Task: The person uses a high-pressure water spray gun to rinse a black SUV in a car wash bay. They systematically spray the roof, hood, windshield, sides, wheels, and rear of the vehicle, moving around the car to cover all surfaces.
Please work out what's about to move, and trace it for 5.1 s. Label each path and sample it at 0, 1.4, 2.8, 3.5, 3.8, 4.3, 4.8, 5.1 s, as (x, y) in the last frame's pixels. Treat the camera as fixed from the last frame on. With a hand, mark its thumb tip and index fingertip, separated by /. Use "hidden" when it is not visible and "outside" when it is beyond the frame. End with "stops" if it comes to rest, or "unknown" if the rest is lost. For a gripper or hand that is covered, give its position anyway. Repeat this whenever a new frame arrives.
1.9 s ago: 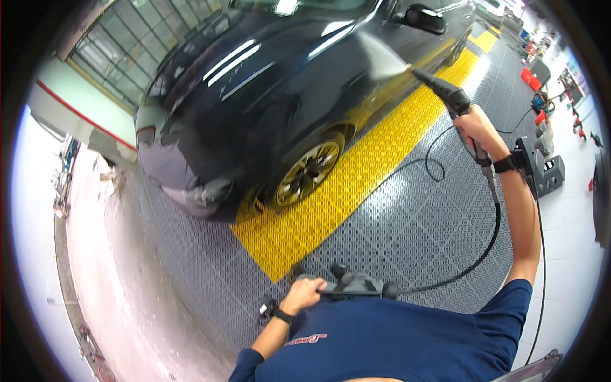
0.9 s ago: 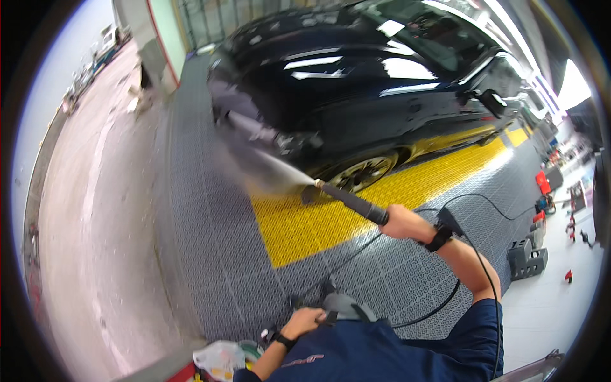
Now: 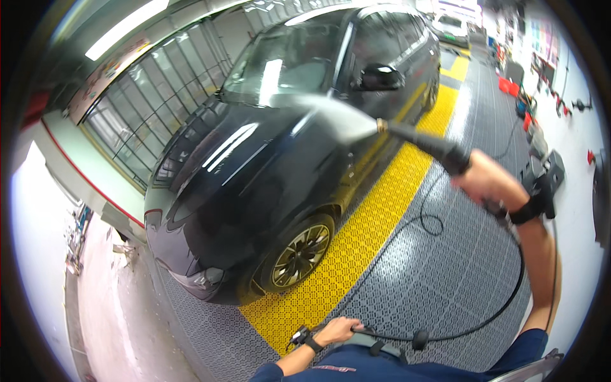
black pressure washer spray gun: (453, 159) outside outside outside outside outside (346, 11) (367, 16)
black hose with ball stopper: (420, 339) (443, 135) (434, 110) (437, 101) (442, 107) (451, 115) (454, 136) (475, 188)
left hand: (360, 327)/(358, 327) (414, 161)/(413, 158) (415, 137)/(413, 135) (420, 124)/(417, 121) (421, 128)/(418, 128) (425, 141)/(422, 140) (436, 176)/(433, 178) (450, 235)/(446, 239)
right hand: (457, 183)/(465, 184) outside outside outside outside outside (348, 11)/(354, 11) (372, 23)/(380, 22)

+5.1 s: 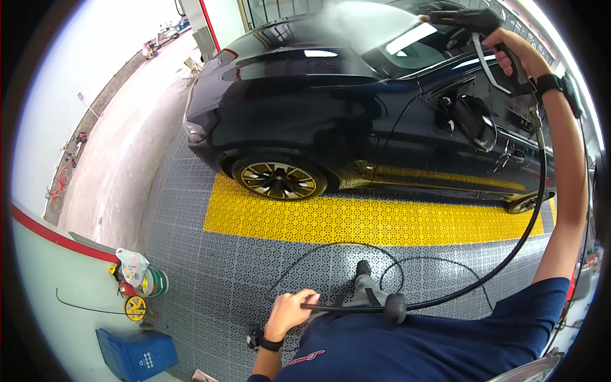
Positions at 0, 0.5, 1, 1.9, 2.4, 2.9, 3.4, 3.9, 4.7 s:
black pressure washer spray gun: (485, 25) (512, 75) (449, 178) (351, 245) (277, 194) (180, 194) (191, 224) (184, 226) (164, 188)
black hose with ball stopper: (395, 308) (344, 346) (257, 342) (180, 308) (167, 284) (149, 277) (136, 276) (132, 262) (122, 208)
left hand: (317, 296)/(313, 295) (267, 330)/(264, 327) (205, 311)/(203, 308) (149, 280)/(152, 279) (144, 260)/(146, 259) (142, 244)/(145, 243) (129, 250)/(132, 250) (125, 243)/(127, 243) (117, 195)/(120, 195)
right hand: (486, 39)/(499, 47) (507, 95)/(522, 106) (440, 197)/(451, 209) (342, 250)/(334, 263) (274, 211)/(268, 222) (174, 207)/(179, 208) (187, 240)/(188, 242) (180, 240)/(178, 244) (158, 195)/(159, 200)

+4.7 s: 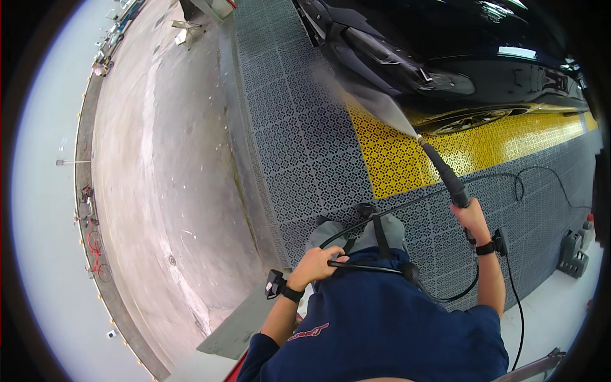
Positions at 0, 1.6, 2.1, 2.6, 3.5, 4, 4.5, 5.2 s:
black pressure washer spray gun: (456, 191) (349, 126) (326, 119) (313, 143) (252, 92) (258, 60) (262, 21) outside
black hose with ball stopper: (411, 272) (224, 202) (238, 194) (211, 184) (176, 161) (177, 141) (182, 102) (181, 82)
left hand: (347, 259)/(342, 255) (183, 156)/(185, 159) (207, 143)/(207, 144) (202, 132)/(203, 131) (167, 126)/(167, 125) (163, 119)/(163, 118) (170, 84)/(170, 84) (174, 67)/(175, 69)
right hand: (452, 207)/(458, 212) (335, 147)/(339, 158) (313, 133)/(318, 140) (300, 166)/(300, 173) (245, 113)/(246, 118) (255, 76)/(253, 82) (259, 33)/(257, 35) (249, 8)/(247, 8)

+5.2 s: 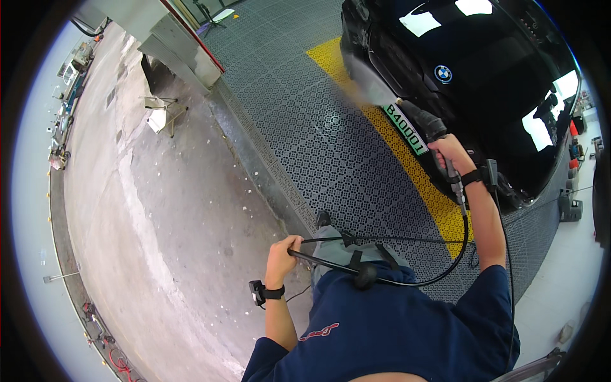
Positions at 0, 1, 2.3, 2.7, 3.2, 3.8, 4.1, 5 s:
black pressure washer spray gun: (434, 130) (448, 265) (381, 102) (332, 59) (307, 34) (319, 35) (325, 18) outside
black hose with ball stopper: (366, 276) (364, 254) (290, 125) (227, 102) (189, 72) (238, 68) (244, 53) (244, 22)
left hand: (300, 239)/(300, 240) (329, 191)/(325, 194) (248, 96)/(247, 104) (205, 73)/(202, 80) (169, 60)/(173, 59) (234, 43)/(232, 49) (238, 31)/(237, 36) (249, 10)/(249, 12)
right hand: (430, 144)/(439, 151) (438, 271)/(440, 276) (375, 114)/(378, 117) (323, 67)/(326, 69) (296, 41)/(297, 43) (308, 42)/(309, 43) (316, 24)/(317, 24) outside

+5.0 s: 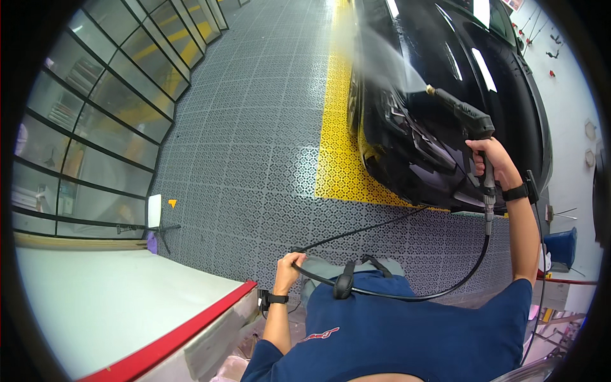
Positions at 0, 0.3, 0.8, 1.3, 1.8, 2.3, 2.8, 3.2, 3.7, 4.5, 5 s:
black pressure washer spray gun: (476, 124) (433, 116) (414, 103) (380, 117) (327, 108) (305, 72) (332, 48) (338, 34) (318, 59) (298, 50) (302, 41)
black hose with ball stopper: (344, 286) (301, 274) (265, 214) (259, 155) (241, 127) (239, 122) (245, 108) (245, 102) (248, 87) (251, 91) (252, 95)
left hand: (304, 256)/(303, 256) (278, 253)/(276, 252) (255, 204)/(255, 203) (261, 145)/(257, 146) (250, 121)/(248, 120) (245, 117)/(245, 117) (247, 109)/(251, 108) (252, 99)/(253, 102) (253, 87)/(254, 89) (255, 87)/(257, 88) (258, 93)/(258, 92)
right hand: (467, 141)/(480, 150) (424, 136)/(437, 143) (401, 116)/(411, 125) (364, 129)/(367, 136) (313, 114)/(307, 120) (292, 80)/(289, 82) (321, 54)/(321, 55) (329, 40)/(329, 40) (310, 63)/(307, 63) (286, 53)/(285, 54) (291, 45)/(289, 46)

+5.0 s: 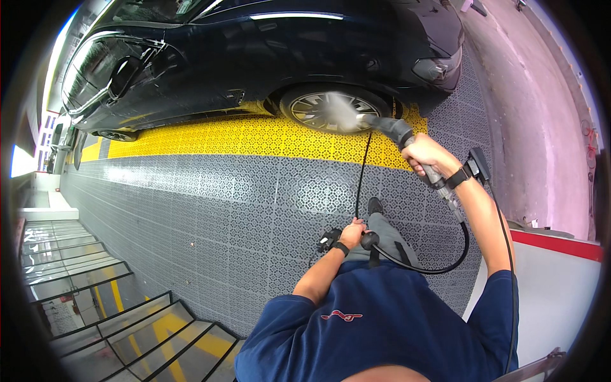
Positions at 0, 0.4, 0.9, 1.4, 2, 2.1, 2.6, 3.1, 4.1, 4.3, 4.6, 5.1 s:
black pressure washer spray gun: (401, 134) (381, 134) (385, 153) (324, 72) outside outside outside (152, 21) (210, 60) (184, 34) (141, 7) (115, 29)
black hose with ball stopper: (369, 241) (369, 240) (370, 236) (366, 229) (387, 186) (388, 182) (378, 174) (360, 168) (364, 177) (360, 174) (358, 152) (357, 143)
left hand: (365, 233)/(362, 233) (365, 227)/(362, 230) (366, 227)/(361, 226) (366, 222)/(361, 221) (383, 191)/(379, 188) (383, 188)/(379, 186) (374, 183)/(370, 180) (358, 178)/(354, 173) (354, 184)/(353, 181) (354, 180)/(351, 176) (356, 161)/(353, 160) (357, 151)/(354, 150)
right hand: (405, 154)/(411, 156) (387, 154)/(395, 158) (394, 171)/(399, 172) (339, 99)/(349, 98) (223, 3)/outside (217, 7)/outside (201, 15)/(212, 4) (170, 31)/(176, 22) (233, 64)/(239, 58) (205, 42)/(212, 34) (160, 15)/(168, 5) (136, 33)/(141, 21)

